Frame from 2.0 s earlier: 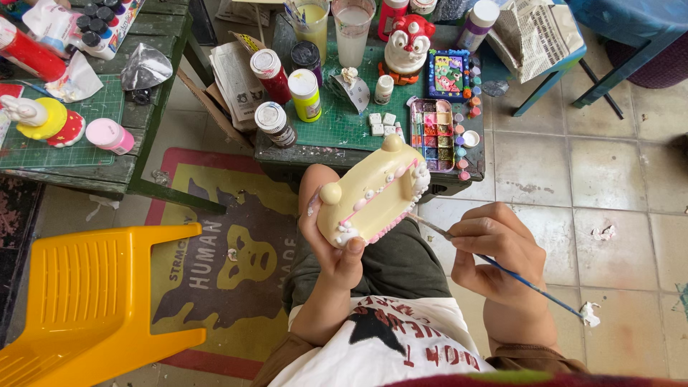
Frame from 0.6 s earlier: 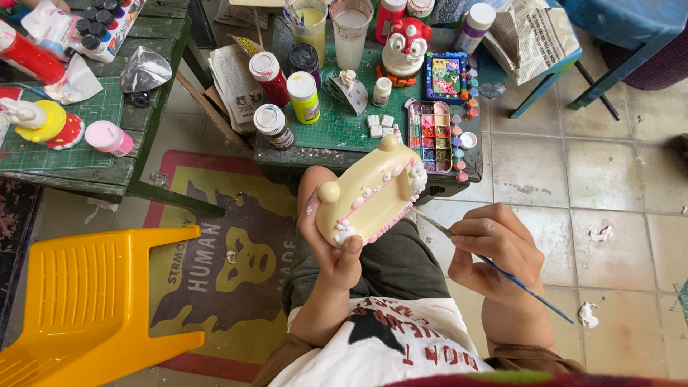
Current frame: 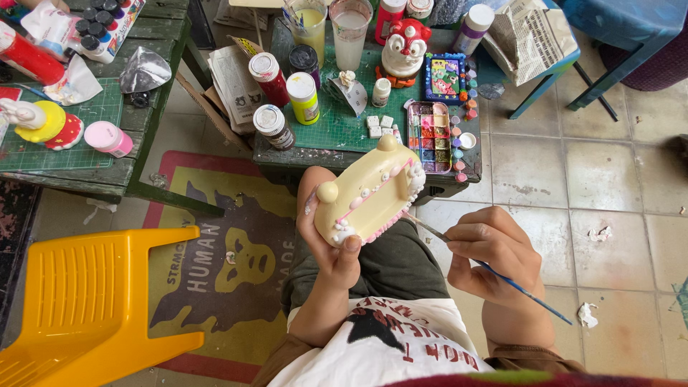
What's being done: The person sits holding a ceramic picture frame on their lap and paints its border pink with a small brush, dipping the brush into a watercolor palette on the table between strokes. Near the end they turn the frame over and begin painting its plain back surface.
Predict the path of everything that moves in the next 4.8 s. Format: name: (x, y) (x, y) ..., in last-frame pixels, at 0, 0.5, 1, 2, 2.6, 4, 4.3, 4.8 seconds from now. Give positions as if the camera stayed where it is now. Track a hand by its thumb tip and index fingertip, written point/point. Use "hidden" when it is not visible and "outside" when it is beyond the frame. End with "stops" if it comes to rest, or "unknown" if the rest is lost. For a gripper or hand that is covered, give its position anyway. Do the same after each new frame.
right hand: (452, 241)/(458, 243) (452, 236)/(458, 238) (458, 235)/(464, 237) (454, 240)/(459, 243) (451, 237)/(458, 241) (439, 245)/(445, 244) (443, 246)/(450, 244) (446, 242)/(452, 241)

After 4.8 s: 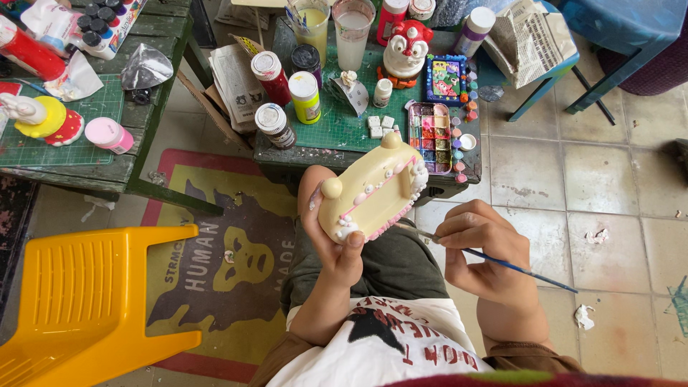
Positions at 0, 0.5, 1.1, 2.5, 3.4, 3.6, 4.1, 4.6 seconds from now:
cream ceramic picture frame: (373, 189) (375, 176) (375, 170) (352, 174) stops
thin blue-handled paintbrush: (486, 257) (545, 239) (493, 245) (434, 251) stops
left hand: (353, 236)/(318, 195) (334, 188)/(324, 152) (338, 181)/(327, 152) (327, 192)/(320, 173) (326, 196)/(312, 177) stops
right hand: (446, 242)/(452, 240) (523, 229)/(535, 225) (481, 234)/(487, 234) (420, 239)/(431, 241) stops

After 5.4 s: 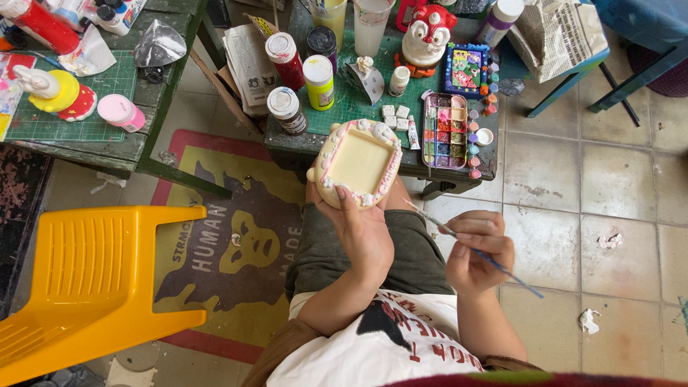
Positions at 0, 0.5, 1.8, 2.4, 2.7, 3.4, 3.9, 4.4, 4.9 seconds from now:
cream ceramic picture frame: (358, 164) (356, 163) (357, 164) (357, 163) (358, 163) (364, 161) (374, 161) stops
thin blue-handled paintbrush: (474, 249) (459, 257) (458, 259) (460, 259) (459, 255) (460, 257) (462, 252) (460, 253) (487, 251)
left hand: (339, 192)/(314, 170) (343, 205)/(309, 180) (339, 206)/(308, 178) (336, 206)/(307, 175) (335, 204)/(308, 172) (333, 199)/(319, 166) (335, 187)/(338, 155) stops
right hand: (459, 235)/(469, 235) (444, 242)/(458, 244) (442, 242)/(454, 244) (444, 242)/(459, 243) (442, 237)/(454, 240) (443, 240)/(458, 242) (446, 233)/(457, 236) (447, 236)/(459, 238) (471, 238)/(483, 238)

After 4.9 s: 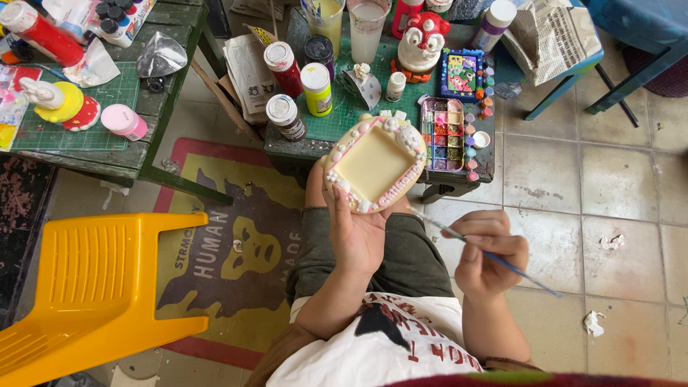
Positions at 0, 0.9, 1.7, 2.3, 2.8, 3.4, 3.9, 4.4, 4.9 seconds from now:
thin blue-handled paintbrush: (485, 253) (478, 263) (470, 268) (471, 271) (465, 276) (475, 273) (469, 270) (473, 271) (491, 270)
left hand: (337, 192)/(335, 161) (354, 200)/(332, 157) (357, 202)/(334, 160) (357, 205)/(333, 162) (358, 207)/(332, 165) (358, 205)/(329, 162) (355, 203)/(330, 161) (355, 202)/(328, 159) (349, 195)/(331, 156)
right hand: (469, 240)/(481, 240) (460, 246)/(477, 248) (449, 245)/(465, 252) (451, 247)/(463, 250) (441, 251)/(450, 257) (451, 247)/(462, 251) (446, 247)/(457, 254) (450, 248)/(464, 252) (467, 245)/(485, 248)

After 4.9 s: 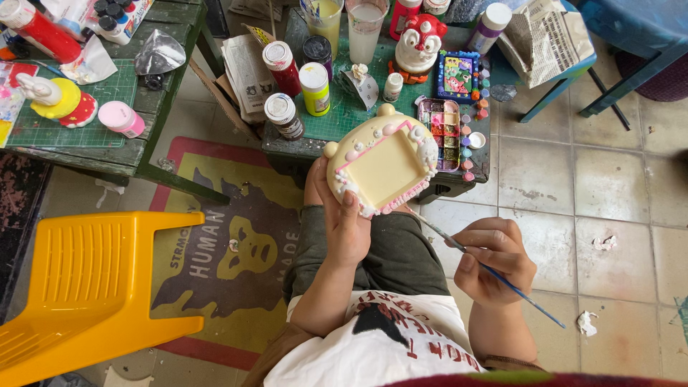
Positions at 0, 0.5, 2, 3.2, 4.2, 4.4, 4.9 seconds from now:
thin blue-handled paintbrush: (486, 268) (466, 265) (469, 264) (478, 230) (468, 236) (480, 247) (469, 258)
left hand: (347, 193)/(329, 155) (349, 195)/(329, 155) (345, 191)/(326, 153) (342, 178)/(334, 151) (342, 182)/(361, 160) (342, 183)/(357, 158) (339, 188)/(338, 158)
right hand: (463, 243)/(480, 246) (444, 241)/(457, 247) (450, 240)/(463, 247) (483, 229)/(489, 230) (461, 232)/(478, 232) (482, 249)/(496, 247) (463, 251)/(482, 255)

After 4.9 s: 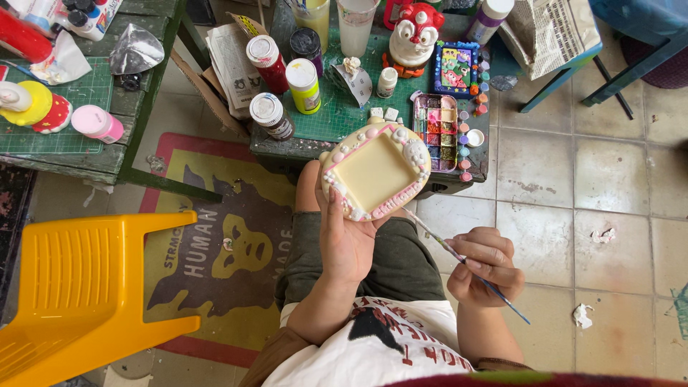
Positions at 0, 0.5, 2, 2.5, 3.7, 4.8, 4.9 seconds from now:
thin blue-handled paintbrush: (466, 263) (461, 270) (477, 275) (463, 277) stops
left hand: (332, 193)/(330, 159) (331, 195)/(322, 161) (335, 210)/(314, 161) (341, 212)/(312, 165) (345, 219)/(311, 170) (345, 218)/(310, 170) (341, 214)/(311, 169)
right hand: (460, 257)/(479, 261) (452, 260)/(473, 266) (465, 265)/(479, 269) (453, 266)/(465, 276) (453, 260)/(462, 274) stops

